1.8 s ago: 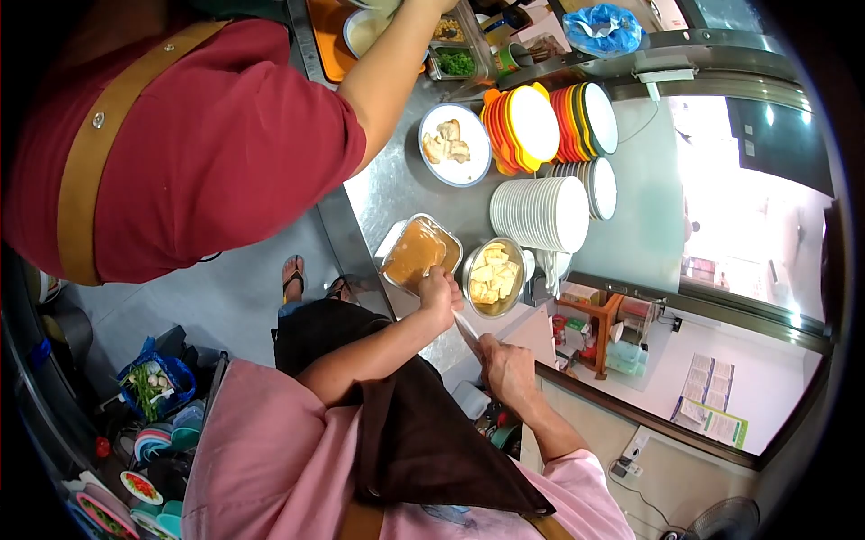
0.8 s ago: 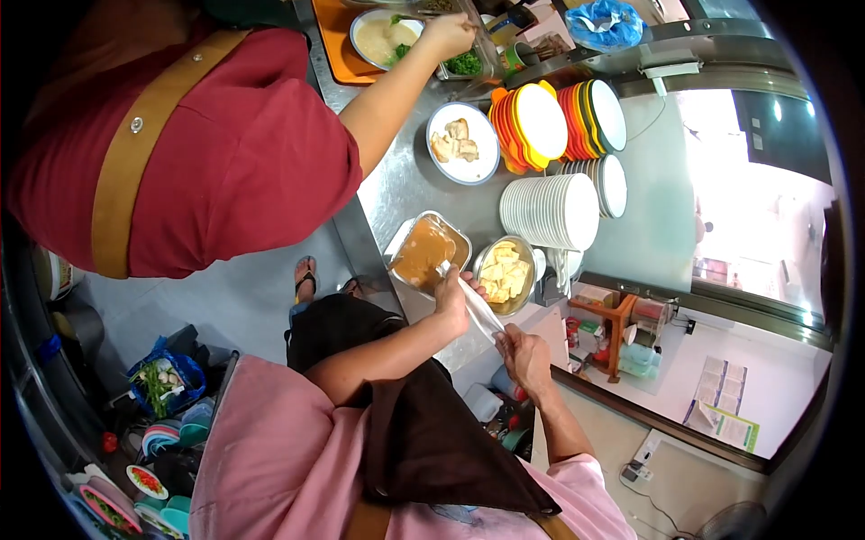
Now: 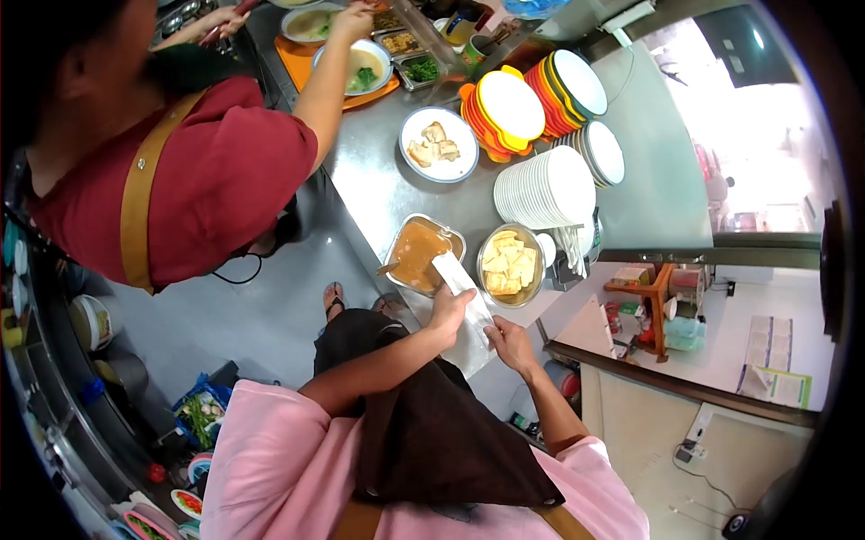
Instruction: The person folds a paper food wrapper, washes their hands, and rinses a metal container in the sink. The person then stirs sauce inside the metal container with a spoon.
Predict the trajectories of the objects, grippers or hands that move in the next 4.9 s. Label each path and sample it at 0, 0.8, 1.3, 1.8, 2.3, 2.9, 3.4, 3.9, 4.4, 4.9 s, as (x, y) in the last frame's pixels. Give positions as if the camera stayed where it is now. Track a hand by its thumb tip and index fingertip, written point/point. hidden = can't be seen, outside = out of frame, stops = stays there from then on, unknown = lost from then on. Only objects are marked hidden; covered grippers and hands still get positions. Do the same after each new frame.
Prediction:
white paper food wrapper: (464, 290) (413, 282) (380, 291) (339, 329) (245, 398) (201, 407) (192, 416) (201, 417) stops
left hand: (473, 290)/(468, 284) (470, 307)/(470, 292) (462, 319)/(465, 301) (393, 371)/(388, 351) (236, 456)/(224, 449) (176, 435)/(179, 438) (171, 428)/(175, 436) (117, 402)/(100, 403) (110, 391)/(93, 385) (90, 412)/(81, 415)
right hand: (488, 329)/(491, 335) (469, 339)/(475, 317) (474, 342)/(468, 322) (436, 351)/(422, 338) (311, 427)/(295, 422) (210, 413)/(204, 407) (169, 382)/(168, 376) (152, 387)/(149, 380) (144, 380)/(139, 373) (78, 331)/(78, 332)

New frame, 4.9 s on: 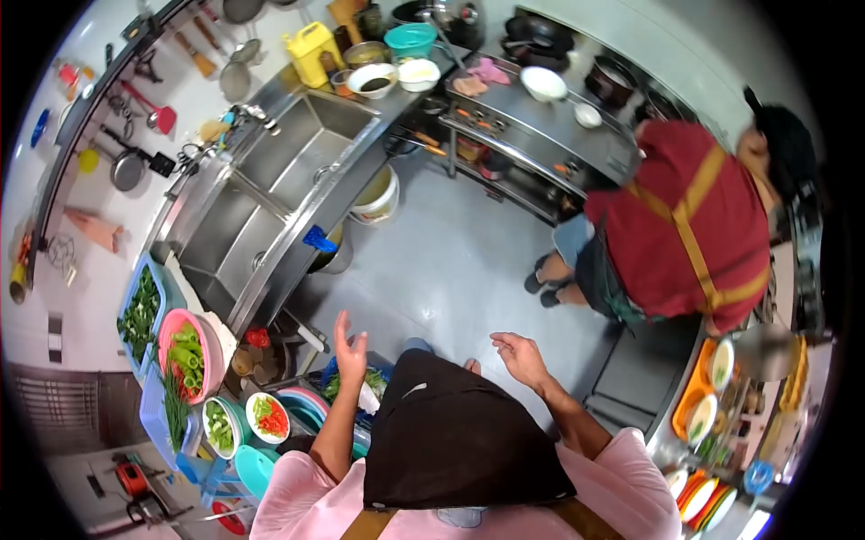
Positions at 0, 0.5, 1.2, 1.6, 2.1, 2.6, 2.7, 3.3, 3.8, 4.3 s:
left hand: (366, 336)/(347, 313) (298, 254)/(282, 242) (264, 186)/(257, 180) (279, 154)/(274, 152) (296, 149)/(285, 146) (292, 144)/(285, 144) (289, 142)/(282, 141) (284, 137)/(293, 141) (271, 141)/(275, 136) (279, 145)/(287, 148)
right hand: (506, 346)/(496, 337) (397, 220)/(393, 221) (265, 112)/(267, 113) (260, 108)/(262, 109) (287, 129)/(288, 132) (280, 153)/(282, 158) (280, 155)/(282, 158) (294, 159)/(293, 154) (278, 139)/(276, 141) (280, 134)/(278, 138)

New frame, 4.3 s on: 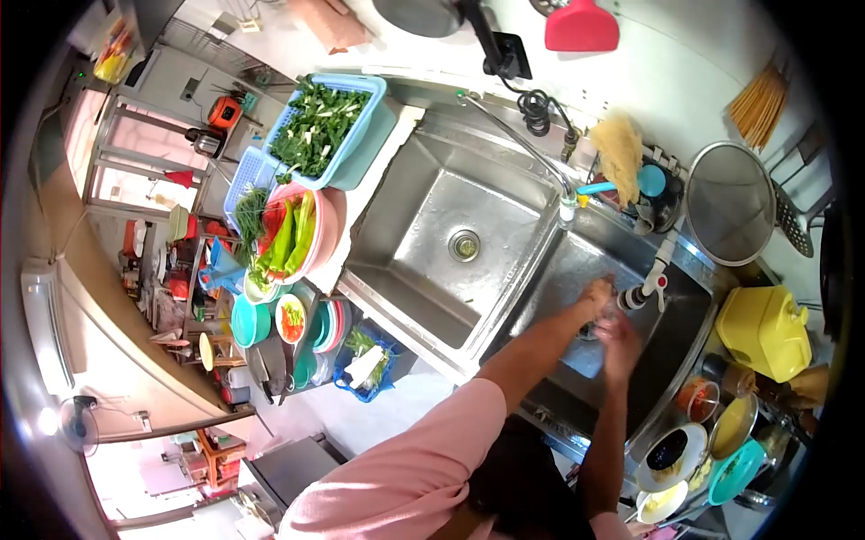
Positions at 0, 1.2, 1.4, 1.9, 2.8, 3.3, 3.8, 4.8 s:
left hand: (616, 282)/(613, 294) (556, 359)/(569, 337) (562, 376)/(569, 370) (537, 394)/(543, 385) (325, 447)/(326, 443) (320, 499)/(326, 497) (329, 518)/(332, 521) (313, 524)/(317, 524)
right hand: (615, 320)/(613, 308) (609, 355)/(610, 349) (608, 358)/(605, 355) (594, 372)/(584, 364) (323, 402)/(325, 392) (255, 457)/(262, 459) (258, 470)/(264, 468) (261, 520)/(260, 520)

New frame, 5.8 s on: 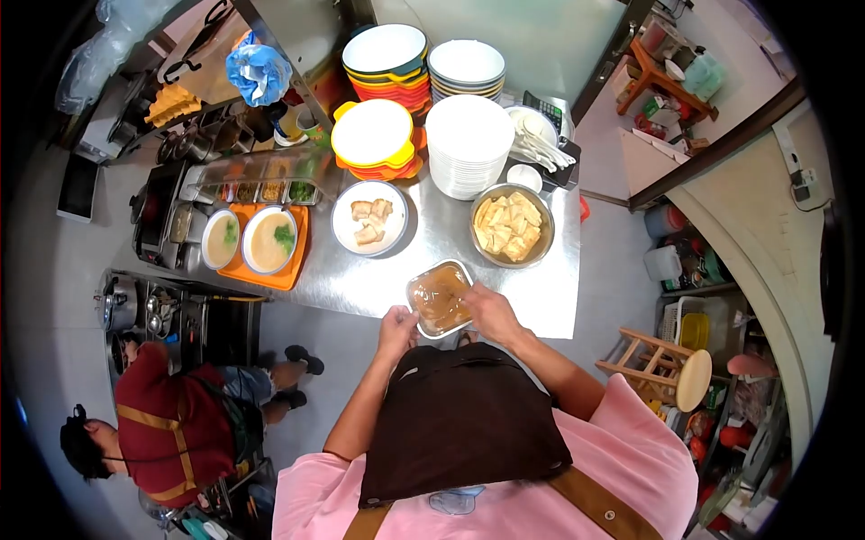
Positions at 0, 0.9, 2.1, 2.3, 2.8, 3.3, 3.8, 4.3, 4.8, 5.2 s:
square metal container: (441, 298) (432, 326) (305, 535) outside outside outside outside outside stops
metal spoon: (457, 300) (443, 314) outside outside outside outside outside outside stops
left hand: (416, 312)/(411, 315) (410, 339)/(403, 343) outside outside outside outside outside outside stops
right hand: (466, 304)/(460, 296) (454, 306)/(453, 304) outside outside outside outside outside outside outside outside

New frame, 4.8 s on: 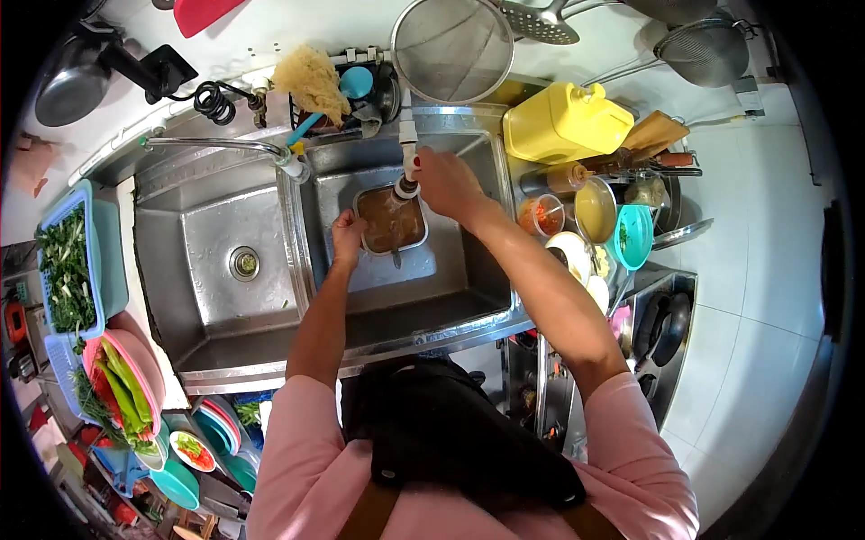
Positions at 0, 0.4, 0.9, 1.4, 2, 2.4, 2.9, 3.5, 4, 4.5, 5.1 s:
square metal container: (391, 219) (391, 218) (393, 218) (391, 221) (393, 223) (392, 226) (402, 250) (456, 328) (489, 437) (483, 509) outside
metal spoon: (395, 252) (394, 252) (396, 252) (393, 257) (393, 260) (387, 264) (380, 284) (415, 359) (449, 453) (461, 505) outside
left hand: (364, 222)/(357, 227) (364, 219)/(358, 222) (366, 219)/(359, 223) (363, 222)/(355, 226) (365, 225)/(357, 228) (365, 227)/(358, 230) (372, 249)/(363, 251) (421, 319)/(411, 316) (471, 424)/(468, 422) (489, 494)/(487, 488) outside
right hand: (421, 175)/(424, 171) (424, 183)/(426, 165) (420, 172)/(428, 161) (422, 173)/(426, 153) (427, 174)/(427, 153) (414, 173)/(419, 138) (473, 243)/(476, 230) (482, 356)/(488, 358) (492, 461)/(495, 462) (467, 526)/(466, 528) outside

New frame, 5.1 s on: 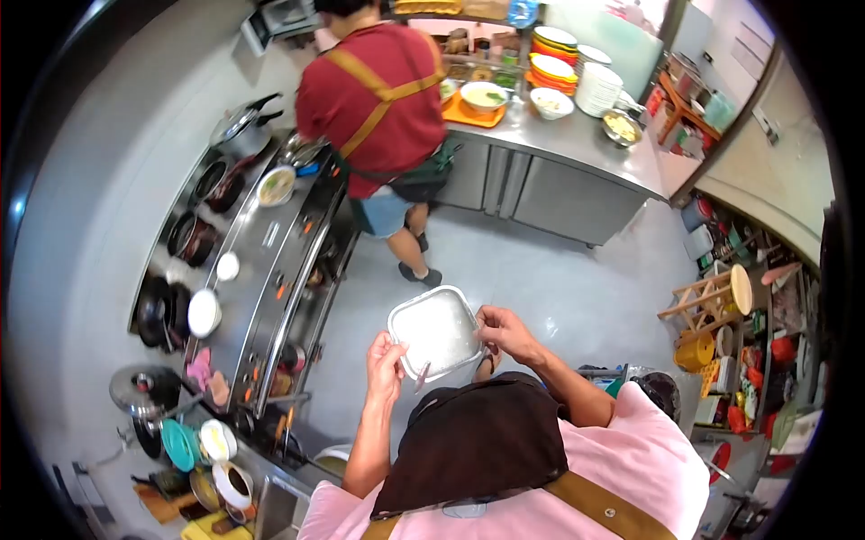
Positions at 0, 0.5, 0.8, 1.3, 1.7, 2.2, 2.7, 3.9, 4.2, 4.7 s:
square metal container: (435, 333) (564, 243) (601, 243) (618, 260) (629, 228) (629, 171) (608, 138) (598, 124) stops
metal spoon: (423, 374) (546, 273) (578, 264) (593, 274) (614, 241) (624, 184) (607, 150) (611, 113) (608, 115) (610, 125)
left hand: (405, 341)/(395, 349) (537, 242)/(526, 244) (576, 237)/(567, 237) (602, 245)/(594, 245) (612, 219)/(608, 220) (614, 169)/(612, 169) (596, 139)/(593, 141) (595, 129)/(595, 134) stops
right hand: (477, 334)/(484, 333) (596, 258)/(601, 261) (627, 265)/(632, 269) (638, 285)/(642, 289) (648, 246)/(651, 247) (648, 181)/(649, 183) (623, 141)/(624, 142) (615, 115)/(615, 116) (618, 118)/(616, 120) (616, 125)/(615, 127)

